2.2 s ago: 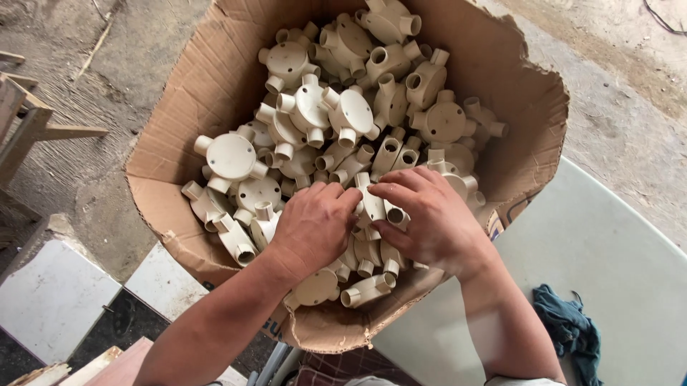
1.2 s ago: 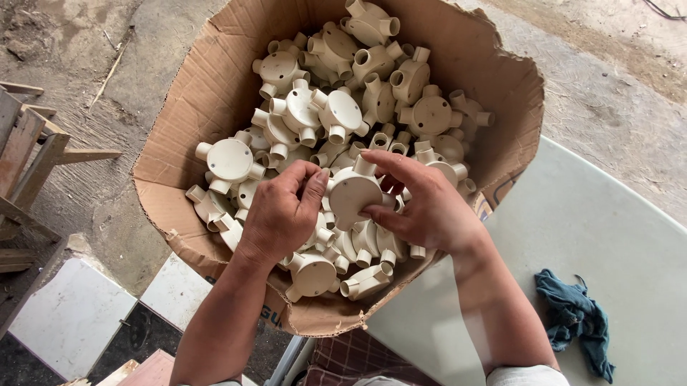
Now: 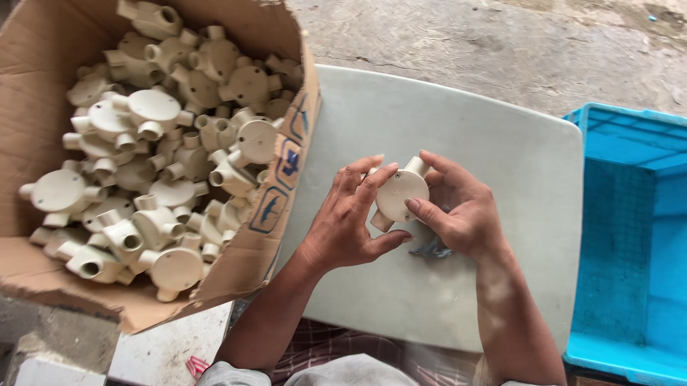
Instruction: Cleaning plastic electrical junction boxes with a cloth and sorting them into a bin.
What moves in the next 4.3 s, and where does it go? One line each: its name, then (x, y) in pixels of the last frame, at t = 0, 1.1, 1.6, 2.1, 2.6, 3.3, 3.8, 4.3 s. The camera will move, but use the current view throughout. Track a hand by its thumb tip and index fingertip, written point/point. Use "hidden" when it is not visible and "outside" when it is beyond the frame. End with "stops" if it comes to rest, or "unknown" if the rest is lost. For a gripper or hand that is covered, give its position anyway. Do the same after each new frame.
white round plastic junction box: (401, 195) (423, 194) (419, 190) (419, 188) (420, 190) (425, 189) (421, 190) (418, 193)
dark blue cloth: (435, 248) (475, 212) (455, 217) (450, 220) (451, 216) (455, 218) stops
left hand: (409, 239)/(395, 166) (422, 217)/(429, 175) (421, 216)/(425, 175) (427, 212)/(431, 165) (419, 230)/(429, 173) (419, 227)/(430, 170) (420, 217)/(420, 173) (404, 227)/(426, 174)
right hand: (409, 205)/(424, 154) (474, 205)/(482, 175) (423, 202)/(424, 185) (428, 201)/(431, 187) (431, 197)/(435, 185) (432, 194)/(438, 181) (428, 198)/(431, 185) (428, 197)/(432, 190)

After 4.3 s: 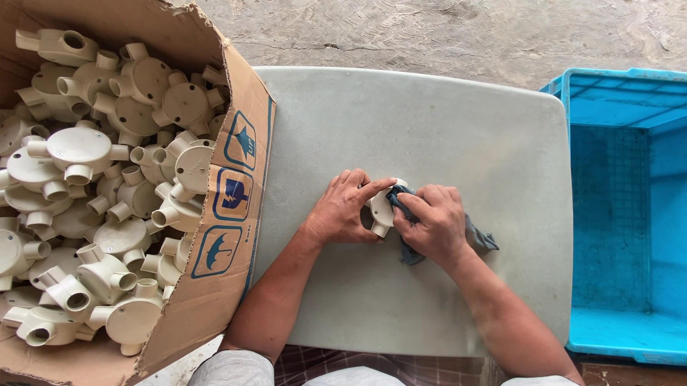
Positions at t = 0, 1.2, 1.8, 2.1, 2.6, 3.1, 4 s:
dark blue cloth: (432, 229) (429, 242) (429, 246) (433, 243) (431, 245) (433, 240) (427, 249)
left hand: (377, 242)/(393, 182) (385, 247)/(393, 185) (388, 247)/(397, 188) (389, 255)/(391, 189) (385, 229)/(386, 187) (384, 239)/(384, 189) (384, 239)/(395, 189)
right hand: (397, 207)/(400, 200) (389, 223)/(397, 208) (393, 224)/(397, 213) (402, 213)/(403, 203) (384, 229)/(383, 217) (403, 206)/(402, 196) (391, 230)/(383, 217)

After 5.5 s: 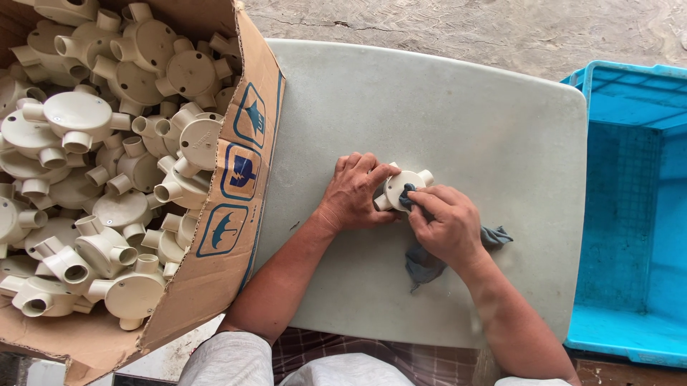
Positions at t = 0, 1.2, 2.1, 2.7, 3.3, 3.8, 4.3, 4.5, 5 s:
dark blue cloth: (440, 242) (439, 243) (441, 234) (442, 229) (444, 232) (446, 237) stops
left hand: (395, 219)/(394, 175) (384, 233)/(401, 172) (390, 225)/(405, 169) (394, 228)/(409, 160) (393, 232)/(409, 161) (395, 231)/(417, 169) stops
right hand: (413, 207)/(409, 197) (408, 210)/(404, 203) (417, 197)/(413, 187) (420, 195)/(417, 176) (410, 196)/(406, 185) (415, 195)/(407, 186) (409, 208)/(402, 199) (420, 196)/(416, 187) (412, 200)/(409, 190)

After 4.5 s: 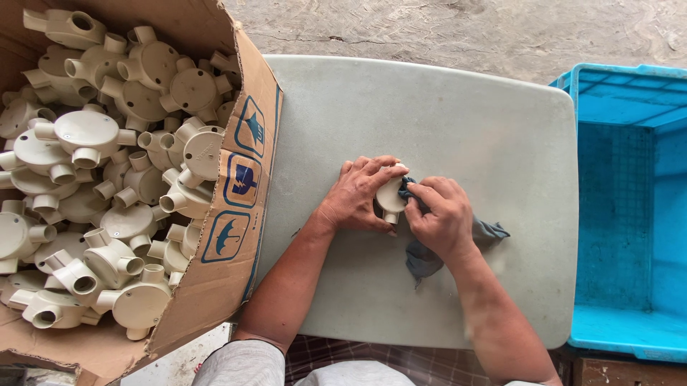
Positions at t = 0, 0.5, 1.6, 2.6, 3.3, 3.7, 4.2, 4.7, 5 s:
left hand: (391, 237)/(406, 172) (389, 234)/(405, 173) (389, 226)/(402, 174) (384, 215)/(400, 175) (389, 223)/(399, 174) (391, 222)/(399, 174) (388, 224)/(395, 173) (392, 224)/(395, 173) (388, 231)/(405, 172)
right hand: (414, 199)/(409, 190) (406, 203)/(403, 194) (399, 208)/(395, 198) (383, 216)/(377, 206) (392, 209)/(386, 199) (390, 207)/(386, 197) (391, 213)/(386, 200) (393, 209)/(387, 196) (404, 201)/(397, 188)

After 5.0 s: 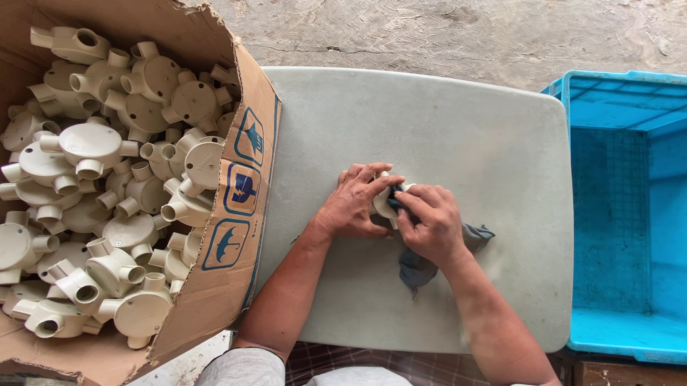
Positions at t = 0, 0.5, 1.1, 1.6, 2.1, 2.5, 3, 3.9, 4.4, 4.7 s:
dark blue cloth: (432, 242) (433, 245) (434, 245) (433, 245) (428, 247) (429, 245) (427, 247) (428, 249) (423, 255) (422, 253)
right hand: (402, 210)/(395, 197) (391, 222)/(387, 211) (402, 208)/(399, 197) (403, 207)/(400, 196) (392, 215)/(388, 204) (390, 217)/(385, 208) (398, 210)/(395, 201) (399, 212)/(395, 204) (395, 226)/(393, 215) (386, 223)/(384, 213)

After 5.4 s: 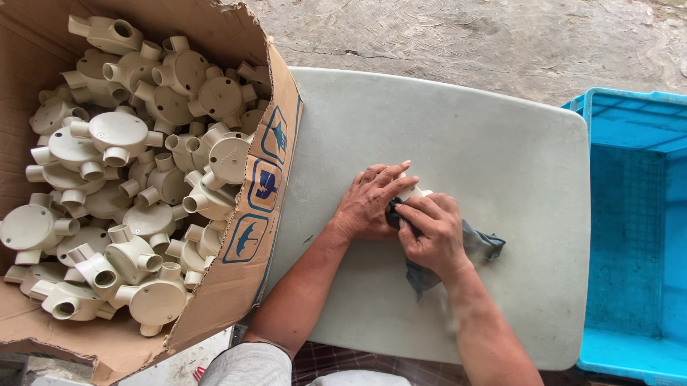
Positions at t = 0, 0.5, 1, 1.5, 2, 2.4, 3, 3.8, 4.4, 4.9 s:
right hand: (399, 219)/(394, 209) (399, 219)/(394, 209) (405, 217)/(402, 207) (415, 206)/(413, 199) (424, 203)/(422, 194) (398, 222)/(395, 216) (415, 208)/(413, 199) (420, 204)/(417, 194) (407, 215)/(402, 208) (409, 210)/(406, 204)

